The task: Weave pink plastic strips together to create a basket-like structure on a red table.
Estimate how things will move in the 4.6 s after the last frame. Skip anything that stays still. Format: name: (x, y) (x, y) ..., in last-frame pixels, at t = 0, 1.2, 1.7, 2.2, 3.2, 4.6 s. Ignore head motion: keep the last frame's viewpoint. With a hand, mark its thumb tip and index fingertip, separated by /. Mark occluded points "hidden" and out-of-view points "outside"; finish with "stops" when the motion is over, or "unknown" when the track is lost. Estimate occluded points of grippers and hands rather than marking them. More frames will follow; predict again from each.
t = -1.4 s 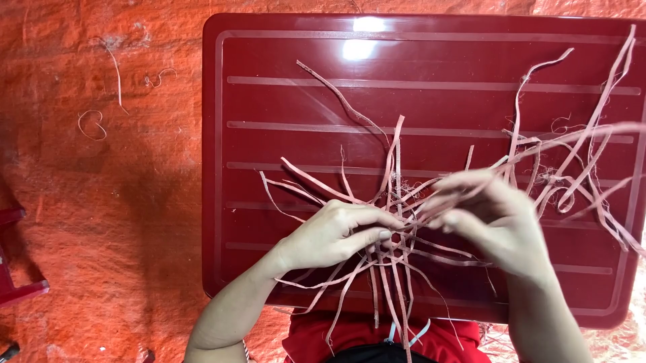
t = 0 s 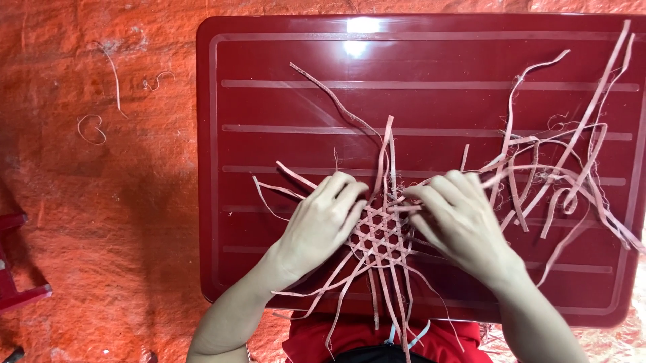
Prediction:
pink woven strip basket: (381, 233) (379, 234) (377, 240) (359, 201) (388, 234) (251, 189)
left hand: (364, 202)/(368, 189) (373, 204)/(366, 204) (377, 206)/(368, 207) (337, 173)/(334, 170) (363, 204)/(368, 193) (226, 246)/(268, 184)
right hand: (414, 210)/(410, 195) (400, 216)/(397, 204) (400, 220)/(389, 210) (618, 210)/(606, 195) (405, 278)/(399, 213) (468, 218)/(491, 201)

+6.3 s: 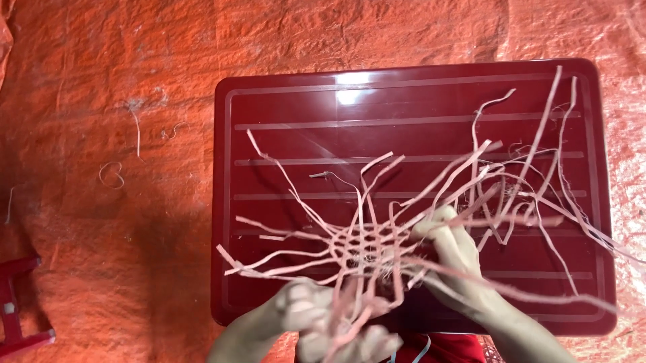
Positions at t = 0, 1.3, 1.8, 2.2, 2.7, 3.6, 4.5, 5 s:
pink woven strip basket: (369, 248) (380, 236) (376, 237) (373, 240) (367, 242) (372, 244) (371, 244) (381, 249)
left hand: (325, 317)/(336, 317) (380, 243)/(367, 221) (378, 241)/(361, 218) (377, 242)/(357, 210) (373, 243)/(365, 222) (377, 247)/(368, 224) (379, 248)/(370, 214) (370, 238)/(374, 222)
right hand: (403, 263)/(414, 237) (405, 238)/(396, 226) (407, 236)/(399, 225) (403, 236)/(394, 225) (393, 242)/(391, 226) (400, 241)/(389, 227) (401, 243)/(383, 231) (414, 236)/(388, 233)

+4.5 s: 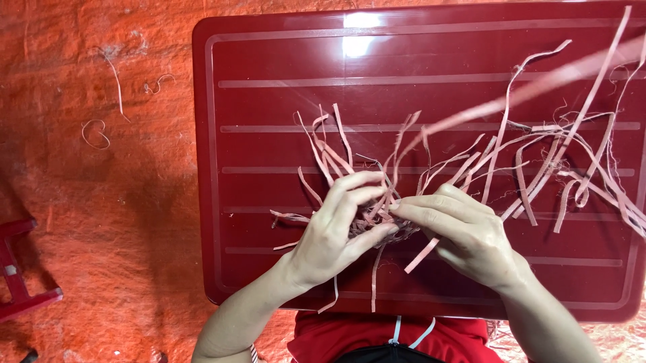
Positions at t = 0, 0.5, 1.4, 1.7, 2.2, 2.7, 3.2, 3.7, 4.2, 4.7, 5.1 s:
pink woven strip basket: (384, 222) (395, 229) (384, 235) (391, 238) (392, 236) (391, 235) (391, 235) (391, 237) (396, 229) stops
left hand: (393, 228)/(384, 189) (383, 215)/(388, 198) (386, 230)/(384, 218) (389, 233)/(386, 230) (395, 231)/(391, 218) (389, 223)/(381, 218) (386, 227)/(374, 228) (385, 230)/(387, 219) (407, 251)/(381, 217) (415, 247)/(392, 218) (409, 242)/(387, 225)
right hand: (417, 221)/(397, 208) (432, 214)/(403, 211) (407, 226)/(397, 216) (407, 232)/(396, 217) (411, 222)/(401, 213) (407, 223)/(405, 216) (412, 224)/(408, 219) (410, 238)/(405, 236) (424, 219)/(426, 215) (425, 221)/(422, 214) (421, 224)/(414, 222)

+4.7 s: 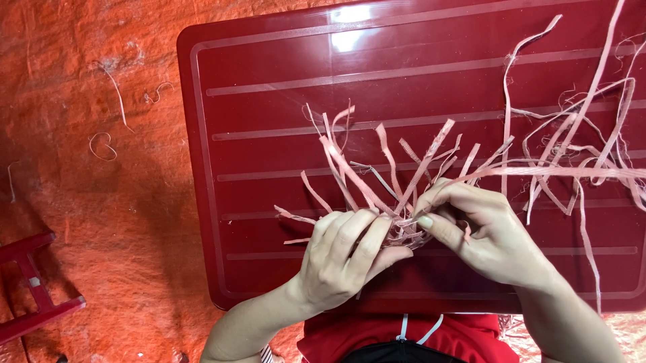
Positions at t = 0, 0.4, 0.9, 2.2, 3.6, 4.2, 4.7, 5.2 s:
left hand: (411, 249)/(385, 221) (405, 244)/(380, 227) (404, 253)/(392, 240) (399, 241)/(399, 224) (398, 246)/(404, 227) (398, 243)/(402, 226) (398, 242)/(401, 227) (389, 231)/(386, 209)
right hand: (421, 221)/(418, 214) (416, 225)/(410, 222) (423, 211)/(420, 204) (412, 234)/(408, 195) (404, 222)/(384, 212) (406, 221)/(401, 217) (404, 209)/(401, 210) (415, 214)/(414, 203)

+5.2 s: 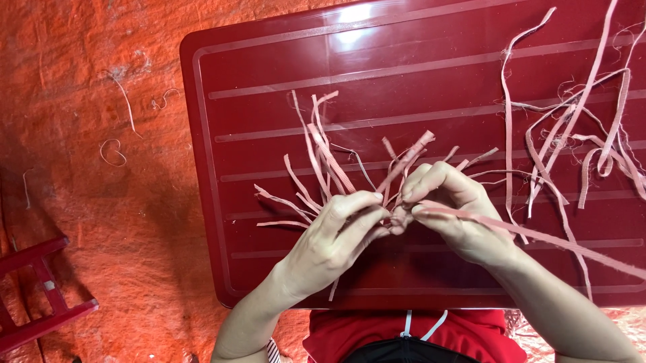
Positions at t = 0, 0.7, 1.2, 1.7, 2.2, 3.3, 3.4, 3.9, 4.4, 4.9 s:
pink woven strip basket: (384, 218) (383, 220) (382, 221) (383, 222) (381, 223) (372, 225) (372, 225) (374, 230) stops
left hand: (388, 228)/(384, 207) (389, 231)/(388, 211) (382, 229)/(382, 212) (379, 228)/(385, 218) (395, 238)/(384, 225) (365, 216)/(361, 222) (369, 220)/(364, 222) (376, 227)/(372, 227) (383, 230)/(379, 230) (386, 235)/(381, 231)
right hand: (412, 210)/(412, 200) (395, 215)/(409, 208) (418, 216)/(396, 209) (407, 233)/(389, 217) (407, 235)/(388, 215) (410, 213)/(404, 198) (411, 211)/(407, 200) (419, 222)/(409, 217) (405, 228)/(398, 214) (411, 225)/(396, 213)

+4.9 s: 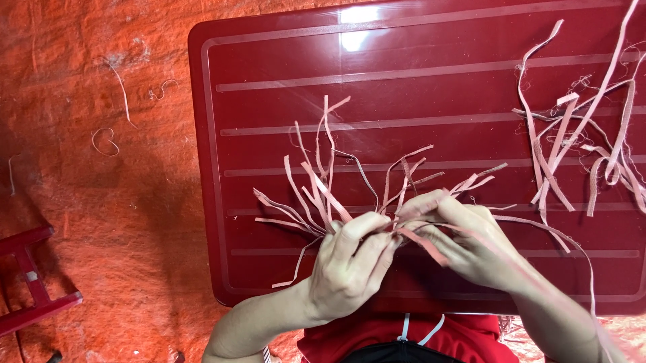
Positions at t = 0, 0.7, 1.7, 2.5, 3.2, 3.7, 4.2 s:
left hand: (393, 238)/(388, 234) (393, 234)/(388, 231) (401, 240)/(393, 239) (386, 224)/(377, 225) (394, 225)/(381, 214) (392, 241)/(377, 202) (389, 229)/(382, 197)
right hand: (417, 229)/(402, 216) (419, 234)/(402, 223) (427, 235)/(415, 212) (389, 249)/(414, 220) (393, 241)/(403, 212) (394, 243)/(405, 213) (395, 237)/(406, 203)

